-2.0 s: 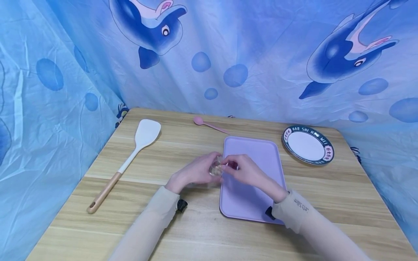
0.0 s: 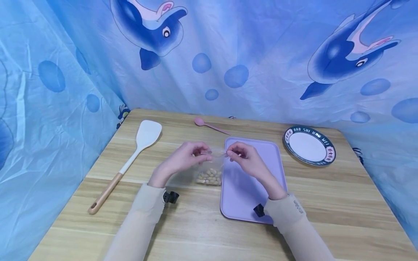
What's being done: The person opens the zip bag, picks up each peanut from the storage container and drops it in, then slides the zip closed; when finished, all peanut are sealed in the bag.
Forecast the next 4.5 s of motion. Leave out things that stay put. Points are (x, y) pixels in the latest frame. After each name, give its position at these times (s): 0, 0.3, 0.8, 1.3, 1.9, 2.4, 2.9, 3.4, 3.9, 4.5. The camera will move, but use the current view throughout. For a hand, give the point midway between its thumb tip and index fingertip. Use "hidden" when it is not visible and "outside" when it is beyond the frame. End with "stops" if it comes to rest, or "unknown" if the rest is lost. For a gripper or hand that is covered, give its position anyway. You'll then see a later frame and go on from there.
right hand: (224, 154) (224, 152) (224, 152) (224, 151) (217, 156) stops

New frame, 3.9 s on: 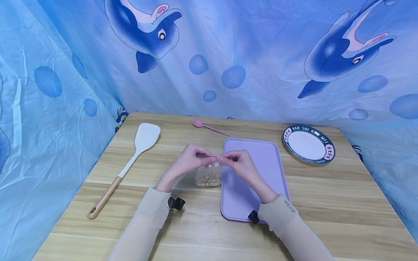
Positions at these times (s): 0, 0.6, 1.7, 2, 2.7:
left hand: (212, 161) (212, 161) (206, 159) (200, 158) (195, 157)

